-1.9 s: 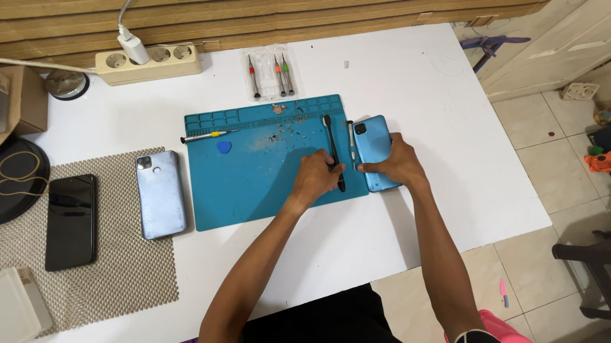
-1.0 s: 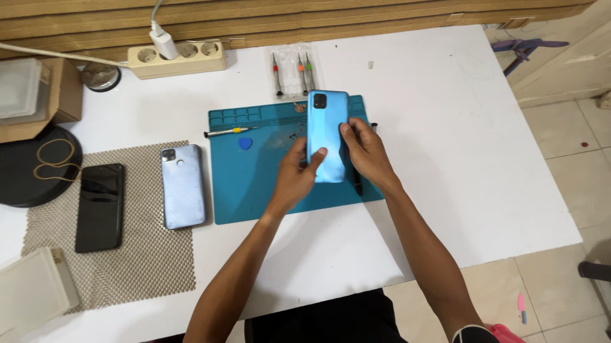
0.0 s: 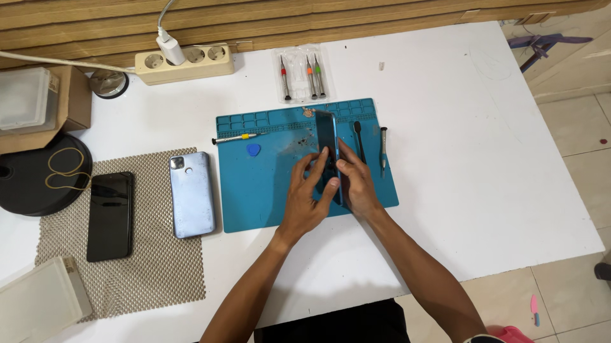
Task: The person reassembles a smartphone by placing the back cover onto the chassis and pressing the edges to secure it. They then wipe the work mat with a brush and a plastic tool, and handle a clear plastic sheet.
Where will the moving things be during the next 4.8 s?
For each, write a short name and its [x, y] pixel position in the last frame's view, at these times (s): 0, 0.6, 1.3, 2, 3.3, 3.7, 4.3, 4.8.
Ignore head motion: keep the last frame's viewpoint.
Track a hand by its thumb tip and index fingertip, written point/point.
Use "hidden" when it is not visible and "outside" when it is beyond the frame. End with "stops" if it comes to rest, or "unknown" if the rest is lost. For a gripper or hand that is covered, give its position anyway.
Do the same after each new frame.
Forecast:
bright blue smartphone: [329, 156] [326, 159] [323, 161] [304, 168] [139, 210] [139, 209] [136, 209] [142, 214]
left hand: [338, 182]/[327, 151] [327, 177]/[308, 144] [311, 172]/[300, 149] [276, 168]/[301, 157] [143, 214]/[98, 207] [146, 215]/[107, 208] [145, 217]/[114, 209] [144, 218]/[119, 210]
right hand: [340, 163]/[333, 139] [343, 154]/[326, 149] [329, 161]/[324, 158] [312, 172]/[312, 148] [180, 238]/[197, 183] [189, 212]/[198, 210] [210, 207]/[214, 209] [210, 204]/[214, 206]

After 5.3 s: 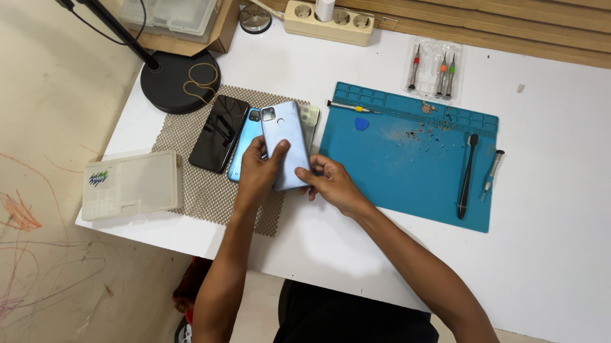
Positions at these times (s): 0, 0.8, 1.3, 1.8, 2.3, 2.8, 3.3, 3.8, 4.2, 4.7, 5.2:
silver-lavender phone back cover: [285, 146] [279, 144] [255, 128] [265, 139] stops
clear plastic phone-shaped sheet: [297, 148] [318, 144] [385, 162] [402, 162] [411, 155] [412, 144] [415, 148] [421, 160] [414, 157] stops
black cleaning brush: [467, 175] [467, 175] [467, 175] [467, 175] [467, 175] [465, 181] [413, 172] [452, 151] [464, 162] [454, 165] [436, 167]
left hand: [286, 140]/[279, 135] [274, 139]/[273, 133] [260, 120]/[247, 114] [272, 133]/[248, 119] [400, 172]/[388, 136] [419, 147]/[415, 134] [400, 126]/[423, 119] [415, 141]/[431, 139] [407, 134]/[418, 130] [407, 133]/[418, 127] [412, 136]/[423, 133]
right hand: [299, 171]/[299, 173] [315, 133]/[311, 133] [393, 148]/[389, 158] [415, 154]/[406, 159] [425, 160]/[418, 152] [468, 177]/[476, 177] [431, 177]/[427, 162] [466, 156]/[468, 142] [473, 158]/[474, 154] [463, 163]/[467, 152] [448, 170]/[443, 153]

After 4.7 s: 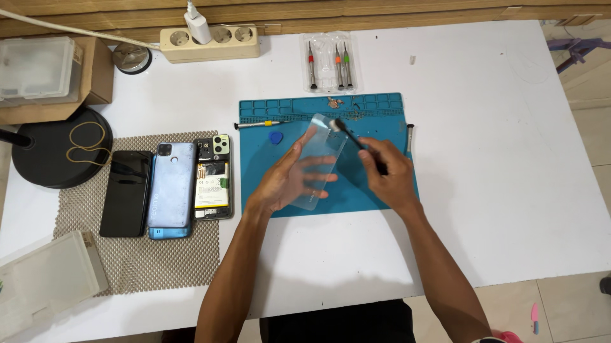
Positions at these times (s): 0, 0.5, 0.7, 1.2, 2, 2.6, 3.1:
clear plastic phone-shaped sheet: [316, 162] [317, 164] [316, 165] [315, 161] [302, 147] [301, 147] [296, 153]
black cleaning brush: [364, 150] [350, 155] [355, 148] [346, 159] [347, 161] [359, 153] [348, 163]
left hand: [296, 143]/[313, 128] [302, 144]/[320, 133] [303, 148]/[320, 133] [305, 149]/[317, 132] [314, 159]/[289, 122] [318, 169]/[278, 122] [315, 162]/[278, 124]
right hand: [361, 153]/[361, 142] [353, 161]/[342, 148] [357, 156]/[349, 142] [347, 168]/[338, 156] [349, 170]/[341, 158] [356, 160]/[351, 145] [345, 169]/[339, 159]

